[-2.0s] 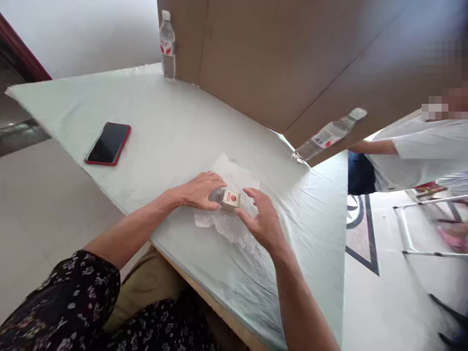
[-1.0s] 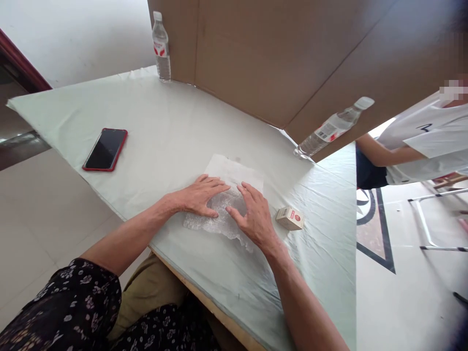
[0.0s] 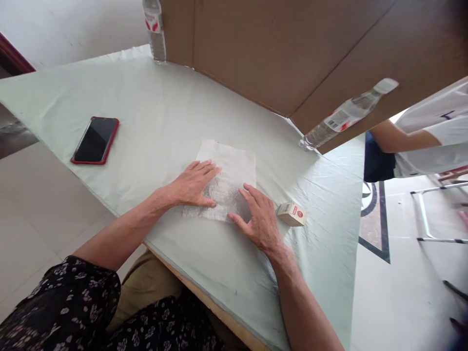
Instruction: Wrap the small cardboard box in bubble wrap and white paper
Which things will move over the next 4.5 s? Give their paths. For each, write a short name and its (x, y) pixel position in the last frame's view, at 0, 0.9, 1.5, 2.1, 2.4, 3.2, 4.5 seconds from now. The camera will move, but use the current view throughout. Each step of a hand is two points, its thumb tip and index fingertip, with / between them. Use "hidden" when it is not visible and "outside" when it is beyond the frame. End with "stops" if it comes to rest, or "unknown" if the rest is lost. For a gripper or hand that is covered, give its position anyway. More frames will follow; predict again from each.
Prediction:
small cardboard box with red logo: (292, 214) (292, 214) (232, 180) (224, 181) (225, 181) (224, 183) (227, 180)
white bubble wrap and paper sheet: (224, 182) (224, 182) (224, 182) (224, 182) (224, 182) (222, 183) (227, 168)
left hand: (214, 204)/(220, 171) (212, 193)/(221, 173) (212, 200)/(222, 165) (211, 200)/(223, 166) (211, 201)/(223, 168) (214, 182)/(222, 173) (222, 179)/(217, 181)
right hand: (230, 212)/(236, 190) (278, 207)/(288, 186) (228, 186)/(230, 170) (226, 190)/(226, 173) (226, 190)/(225, 173) (232, 207)/(228, 206) (230, 184)/(235, 174)

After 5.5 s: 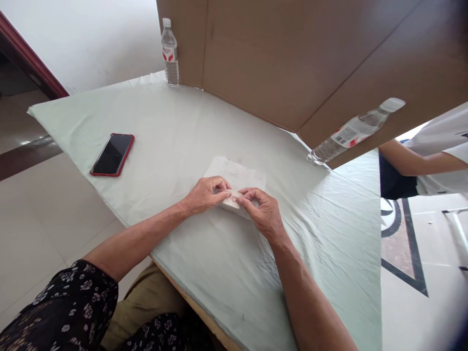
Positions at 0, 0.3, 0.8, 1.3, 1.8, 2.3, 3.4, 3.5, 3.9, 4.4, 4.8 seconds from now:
white bubble wrap and paper sheet: (235, 187) (233, 188) (233, 186) (232, 186) (230, 186) (232, 184) (242, 188) (243, 188) (245, 194) (245, 194) (240, 189)
left hand: (230, 193)/(223, 196) (230, 194)/(223, 196) (230, 195)/(229, 189) (212, 191)/(217, 182) (200, 187)/(197, 176) (212, 192)/(203, 189) (226, 197)/(225, 195) (227, 198)/(230, 199) (228, 200)/(232, 200) (230, 204)/(232, 202) (232, 203)/(234, 203)
right hand: (237, 196)/(242, 203) (238, 198)/(242, 202) (246, 197)/(242, 194) (230, 207)/(224, 199) (226, 205)/(222, 199) (227, 204)/(223, 201) (234, 212)/(231, 210) (241, 211)/(232, 211) (261, 201)/(256, 197) (251, 204)/(263, 190) (239, 197)/(250, 180)

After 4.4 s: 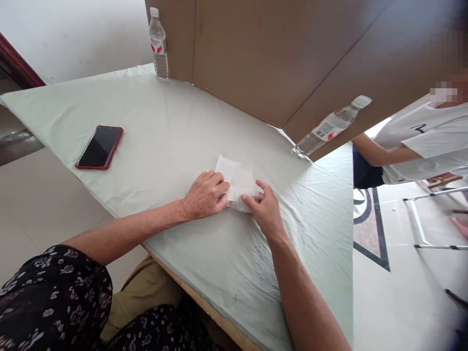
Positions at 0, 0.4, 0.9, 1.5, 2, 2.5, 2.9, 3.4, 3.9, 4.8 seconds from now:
white bubble wrap and paper sheet: (237, 184) (232, 180) (227, 177) (228, 179) (230, 178) (230, 176) (231, 176) (230, 195) (227, 192) (227, 192)
left hand: (223, 194)/(224, 192) (225, 193)/(227, 193) (226, 192)/(223, 184) (223, 196)/(229, 189) (223, 196)/(231, 189) (222, 196)/(232, 192) (222, 195)/(226, 188) (223, 194)/(224, 189) (216, 198)/(227, 187) (226, 198)/(234, 184)
right hand: (242, 194)/(254, 181) (231, 186)/(242, 171) (234, 199)/(228, 175) (238, 186)/(234, 174) (225, 174)/(233, 176) (224, 170)/(226, 171) (225, 172)/(226, 172) (230, 199)/(225, 194) (229, 196)/(229, 187) (237, 194)/(238, 186)

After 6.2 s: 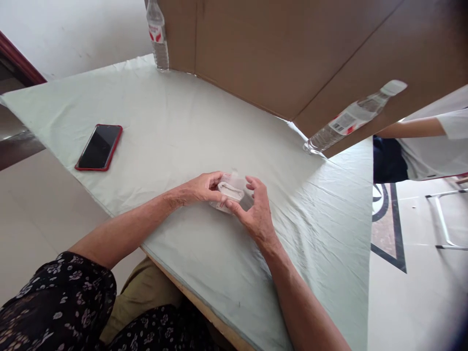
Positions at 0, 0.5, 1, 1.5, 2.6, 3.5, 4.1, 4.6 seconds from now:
white bubble wrap and paper sheet: (231, 191) (230, 194) (226, 195) (222, 195) (226, 193) (226, 195) (222, 192) (232, 193)
left hand: (229, 200)/(237, 184) (225, 196)/(232, 176) (222, 198)/(238, 182) (226, 186)/(229, 182) (219, 179)/(223, 167) (215, 201)/(233, 174) (219, 200)/(234, 174) (229, 202)/(236, 172)
right hand: (226, 200)/(242, 177) (226, 198)/(245, 175) (237, 178)/(236, 174) (230, 186)/(228, 189) (225, 205)/(235, 182) (231, 205)/(237, 184) (233, 188)/(228, 194) (250, 157)/(246, 160)

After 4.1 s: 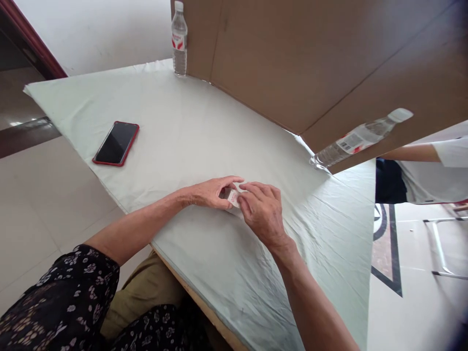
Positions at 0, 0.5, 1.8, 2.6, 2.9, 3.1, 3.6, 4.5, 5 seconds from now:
small cardboard box with red logo: (233, 200) (241, 206) (237, 210) (238, 203) (238, 203) (238, 203) (251, 202) (304, 223) (304, 223)
white bubble wrap and paper sheet: (234, 198) (243, 200) (246, 196) (242, 191) (242, 189) (239, 200) (235, 202) stops
left hand: (231, 206)/(246, 182) (240, 209)/(247, 179) (236, 198)/(226, 195) (223, 174)/(227, 168) (234, 183)/(236, 169) (229, 188)/(229, 190) (224, 220)/(236, 189) (217, 224)/(234, 188) (220, 217)/(232, 186)
right hand: (245, 195)/(239, 200) (264, 167)/(259, 169) (257, 190)/(255, 196) (265, 189)/(262, 192) (252, 208)/(247, 202) (238, 252)/(231, 242) (246, 206)/(250, 190) (239, 231)/(249, 196) (242, 233)/(251, 198)

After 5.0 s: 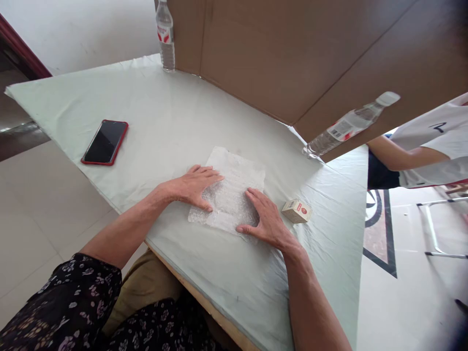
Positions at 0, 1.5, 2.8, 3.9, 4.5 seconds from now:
small cardboard box with red logo: (296, 212) (240, 190) (232, 193) stops
white bubble wrap and paper sheet: (229, 192) (229, 192) (229, 192) (229, 192) (235, 181)
left hand: (213, 210)/(225, 179) (210, 198)/(220, 179) (209, 198)/(220, 180) (211, 191)/(221, 178) (227, 192)/(223, 187)
right hand: (236, 225)/(243, 190) (236, 196)/(235, 181) (230, 199)/(231, 182) (227, 234)/(225, 220) (243, 191)/(240, 194)

